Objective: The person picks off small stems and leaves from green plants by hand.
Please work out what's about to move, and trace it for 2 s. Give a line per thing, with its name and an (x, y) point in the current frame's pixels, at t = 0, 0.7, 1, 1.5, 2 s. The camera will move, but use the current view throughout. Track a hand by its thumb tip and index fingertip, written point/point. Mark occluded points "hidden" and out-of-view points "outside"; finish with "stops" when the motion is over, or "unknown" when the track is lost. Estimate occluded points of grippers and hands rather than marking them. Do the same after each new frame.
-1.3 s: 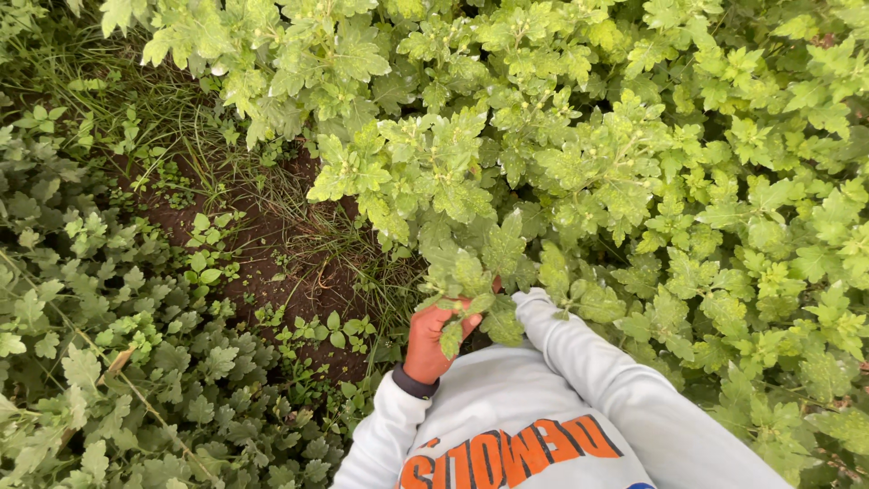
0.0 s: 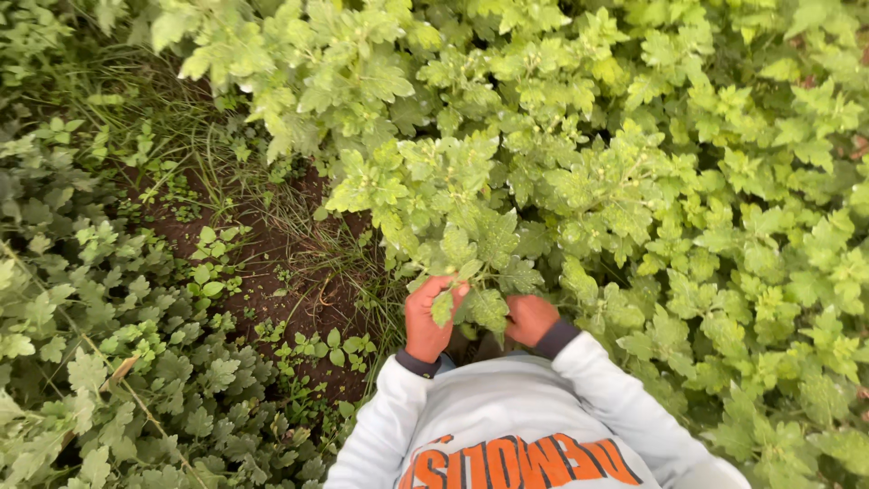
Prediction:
leafy green plant stem: (462, 276) (496, 253) (491, 254) (501, 250) (505, 211)
left hand: (466, 294)/(465, 287) (480, 286)/(493, 256) (479, 288)/(494, 259) (486, 275)/(487, 269) (540, 333)/(523, 338)
right hand: (510, 332)/(515, 325) (528, 295)/(523, 270) (506, 287)/(497, 269) (513, 274)/(507, 265) (501, 249)/(509, 246)

